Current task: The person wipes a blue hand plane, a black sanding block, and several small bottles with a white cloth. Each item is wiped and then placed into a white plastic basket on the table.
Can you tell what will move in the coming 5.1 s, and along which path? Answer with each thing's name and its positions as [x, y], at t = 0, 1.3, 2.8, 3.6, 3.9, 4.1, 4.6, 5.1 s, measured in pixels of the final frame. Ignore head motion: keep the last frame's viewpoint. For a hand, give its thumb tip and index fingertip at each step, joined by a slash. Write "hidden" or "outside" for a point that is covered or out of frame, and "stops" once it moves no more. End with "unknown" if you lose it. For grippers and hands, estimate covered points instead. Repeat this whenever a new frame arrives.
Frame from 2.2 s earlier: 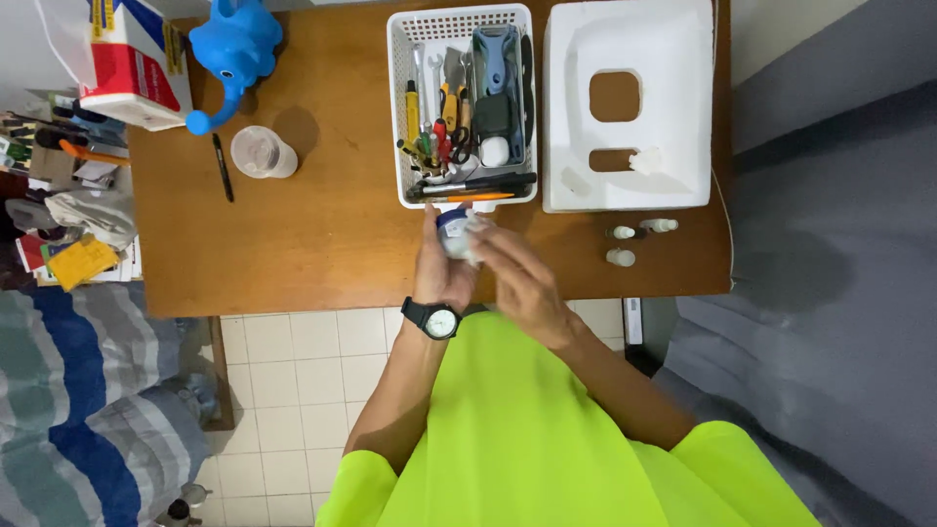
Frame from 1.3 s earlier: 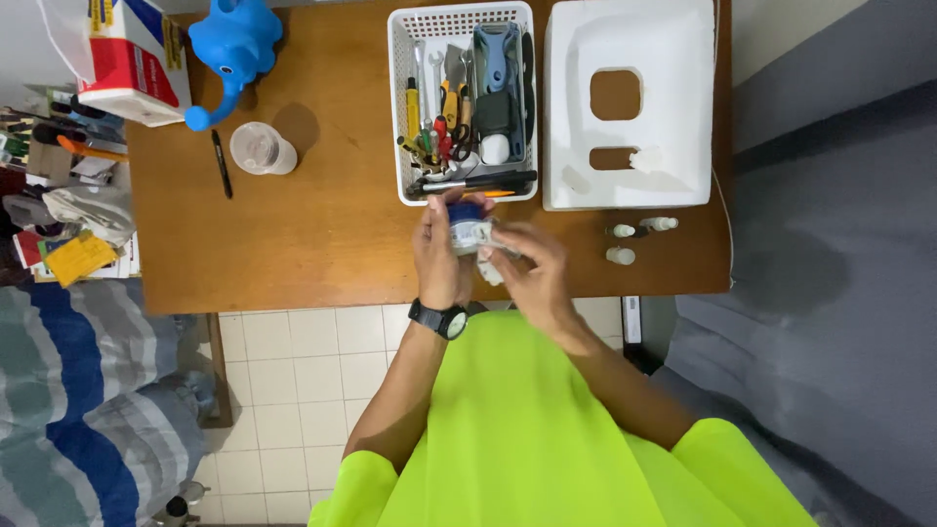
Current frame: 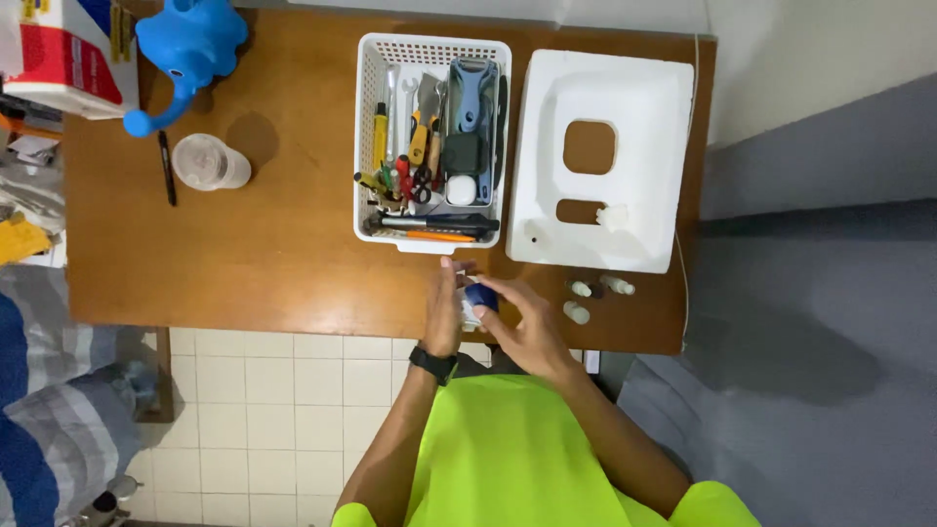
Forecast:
small jar with blue lid: [477, 302] [477, 180] [485, 200] stops
white wiping cloth: hidden [467, 305] [467, 305] [461, 301] [448, 280] [437, 284] [436, 260] [457, 249]
green-labelled bottle with translucent cap: [575, 312] [575, 312] [575, 312] [455, 327] [385, 319] [371, 315] [419, 309] [426, 319]
left hand: [441, 257]/[474, 262] [490, 239]/[475, 197] [542, 337]/[536, 323] [446, 310]/[462, 299] [361, 289]/[419, 299] [356, 282]/[403, 303] [422, 265]/[442, 311] [435, 255]/[461, 304]
right hand: [477, 312]/[477, 277] [463, 185]/[486, 164] [569, 328]/[595, 307] [473, 345]/[477, 309] [438, 303]/[444, 288] [439, 293]/[438, 287] [418, 286]/[422, 280] [432, 321]/[424, 313]

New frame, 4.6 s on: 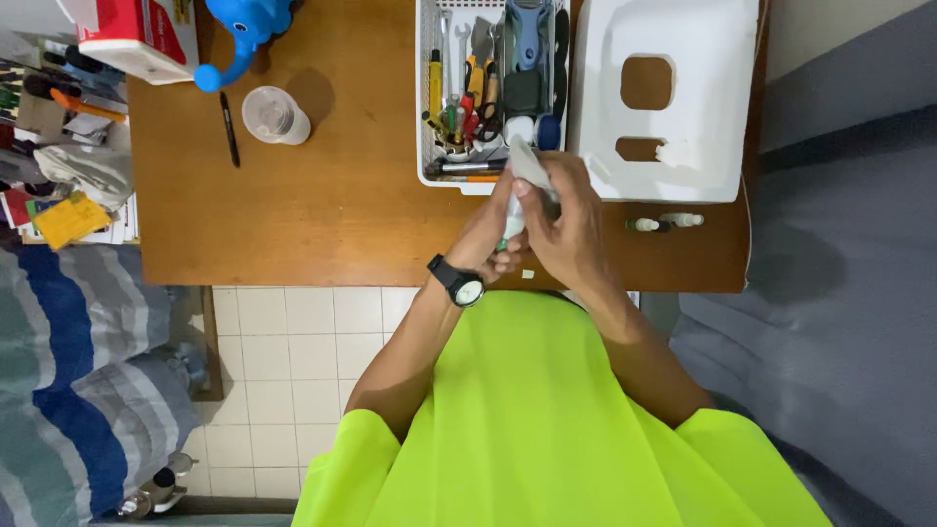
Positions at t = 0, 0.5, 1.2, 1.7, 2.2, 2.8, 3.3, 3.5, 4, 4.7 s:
white wiping cloth: [529, 167] [553, 150] [522, 190] [524, 192] [521, 217] [527, 207] [521, 229] [542, 217] [526, 211] [539, 247]
green-labelled bottle with translucent cap: [514, 217] [523, 225] [503, 175] [494, 180] [499, 195] [518, 244] [522, 248] [526, 237] [524, 188] [517, 201]
left hand: [517, 170]/[530, 225] [530, 159]/[551, 213] [474, 165]/[514, 181] [470, 170]/[510, 163] [470, 170]/[513, 191] [496, 192]/[521, 219] [516, 210]/[523, 249] [523, 195]/[540, 233] [514, 196]/[520, 182] [520, 201]/[505, 183]
right hand: [524, 181]/[526, 176] [539, 214]/[534, 204] [531, 228]/[513, 205] [506, 219]/[498, 203] [529, 239]/[516, 226] [553, 223]/[547, 196] [542, 216]/[536, 199] [564, 208]/[550, 186] [531, 230]/[545, 191] [559, 214]/[552, 194]

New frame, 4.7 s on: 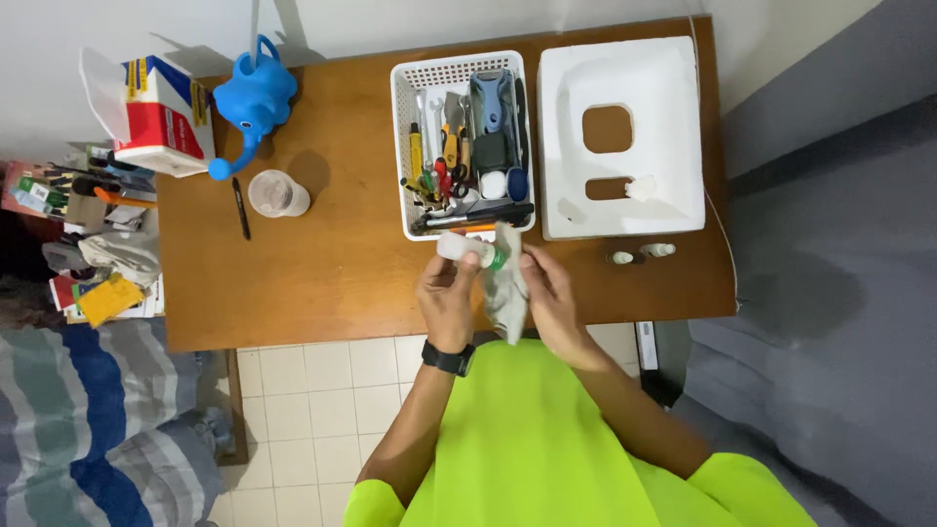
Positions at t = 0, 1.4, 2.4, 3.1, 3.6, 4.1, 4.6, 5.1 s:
white wiping cloth: [507, 290] [499, 260] [522, 269] stops
green-labelled bottle with translucent cap: [471, 252] [475, 250] [522, 257] [510, 179] [509, 113] [505, 116] stops
left hand: [478, 251]/[465, 236] [468, 246]/[459, 231] [530, 267]/[517, 246] [500, 203]/[488, 169] [521, 168]/[503, 150] [525, 172]/[505, 153] [524, 198]/[510, 170] [572, 287]/[573, 271]
right hand: [517, 259]/[510, 241] [500, 276]/[504, 241] [540, 260]/[536, 235] [509, 186]/[514, 159] [507, 118]/[510, 97] [502, 121]/[503, 100] [535, 142]/[533, 115] [638, 288]/[638, 277]

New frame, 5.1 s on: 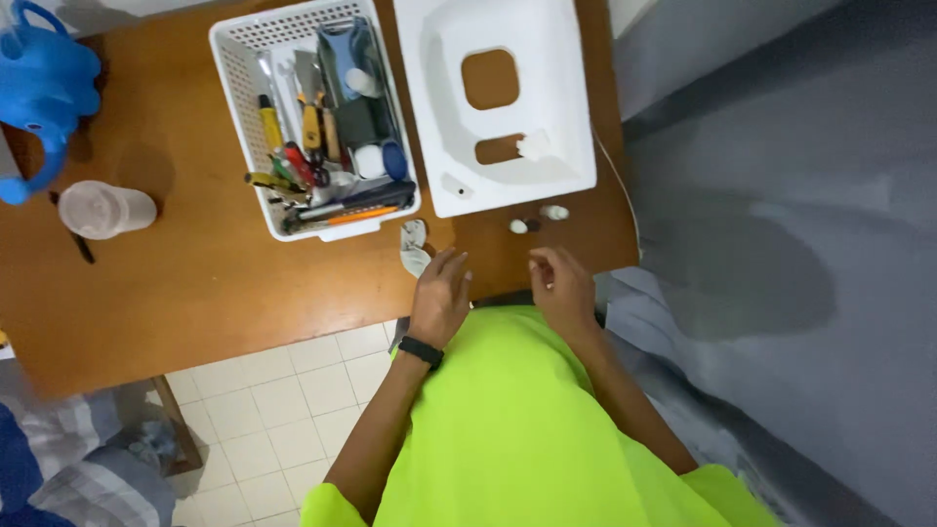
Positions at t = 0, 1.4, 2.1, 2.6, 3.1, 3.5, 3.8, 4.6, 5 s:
white wiping cloth: [416, 247] [414, 266] [363, 261] [359, 222] [381, 201] [374, 225] [378, 222] [395, 205] [381, 199]
slim white spray bottle: [553, 212] [387, 285] [372, 297] [377, 268] [388, 237] [365, 263] [364, 266] [375, 268] [368, 249]
left hand: [468, 272]/[467, 254] [366, 293]/[390, 286] [336, 282]/[374, 289] [356, 248]/[357, 310] [353, 246]/[387, 266] [334, 277]/[367, 277] [333, 278]/[372, 288] [316, 245]/[371, 262] [334, 241]/[367, 277]
right hand: [533, 266]/[532, 254] [402, 288]/[397, 273] [324, 288]/[308, 269] [334, 285]/[312, 270] [376, 257]/[382, 225] [358, 278]/[347, 275] [357, 278]/[355, 273] [365, 239]/[364, 233] [355, 242]/[354, 257]

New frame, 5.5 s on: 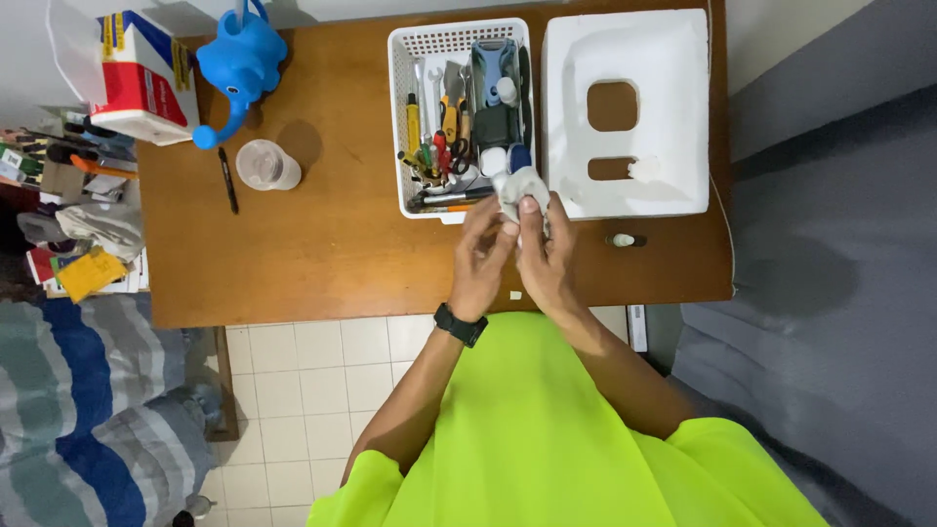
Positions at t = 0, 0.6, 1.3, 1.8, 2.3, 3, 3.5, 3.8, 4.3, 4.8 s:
white wiping cloth: [523, 193] [516, 223] [509, 208] [526, 219] [514, 236] [507, 225] [516, 219] [481, 229] [515, 217] [538, 206]
slim white spray bottle: [505, 217] [461, 201] [486, 221] [481, 230] [475, 233] [507, 242] [498, 240] [490, 236] [478, 231] [489, 239]
left hand: [514, 223]/[505, 190] [470, 208]/[474, 218] [495, 230]/[495, 205] [472, 222]/[485, 209] [464, 221]/[483, 214] [518, 257]/[516, 230] [500, 236]/[494, 237] [509, 255]/[504, 241] [470, 231]/[475, 225] [486, 241]/[475, 225]
right hand: [531, 201]/[522, 201] [520, 235]/[520, 204] [510, 225]/[498, 235] [532, 227]/[513, 229] [529, 242]/[517, 234] [518, 222]/[495, 226] [536, 228]/[520, 231] [498, 239]/[487, 214] [530, 243]/[513, 214] [539, 233]/[538, 213]

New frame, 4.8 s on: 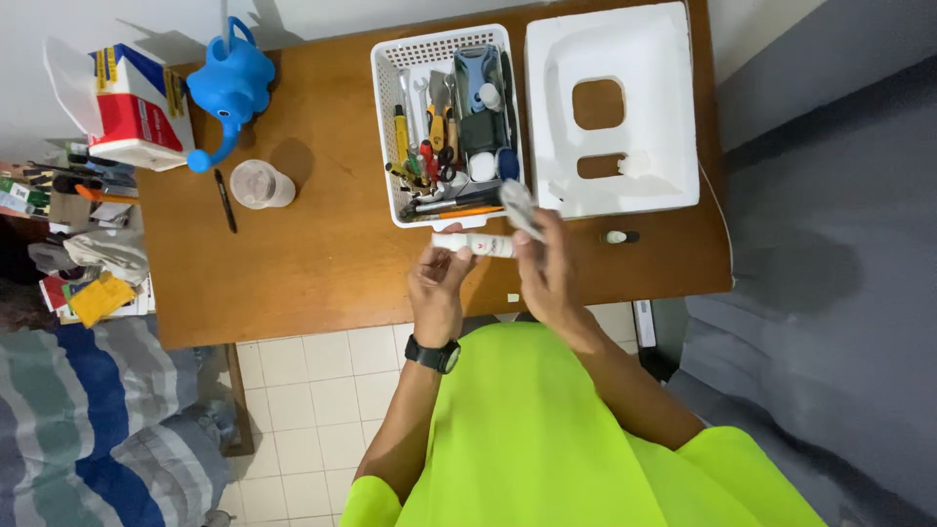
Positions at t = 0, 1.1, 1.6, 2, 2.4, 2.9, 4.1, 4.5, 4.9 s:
white wiping cloth: [520, 209] [485, 244] [509, 243] [542, 270] [516, 239] [499, 219] stops
slim white spray bottle: [474, 244] [477, 252] [500, 247] [530, 245] [531, 256] [514, 233] [506, 97] [505, 95] [516, 76]
left hand: [471, 247]/[460, 232] [490, 264]/[478, 238] [513, 255]/[502, 229] [537, 242]/[535, 229] [546, 260]/[536, 247] [519, 242]/[517, 219] [513, 166]/[492, 138] [518, 154]/[491, 133] [523, 130]/[499, 116]
right hand: [522, 236]/[520, 216] [491, 246]/[475, 245] [517, 234]/[503, 249] [534, 237]/[522, 255] [544, 247]/[533, 260] [513, 246]/[516, 217] [503, 101]/[511, 87] [508, 101]/[513, 85] [521, 86]/[530, 67]

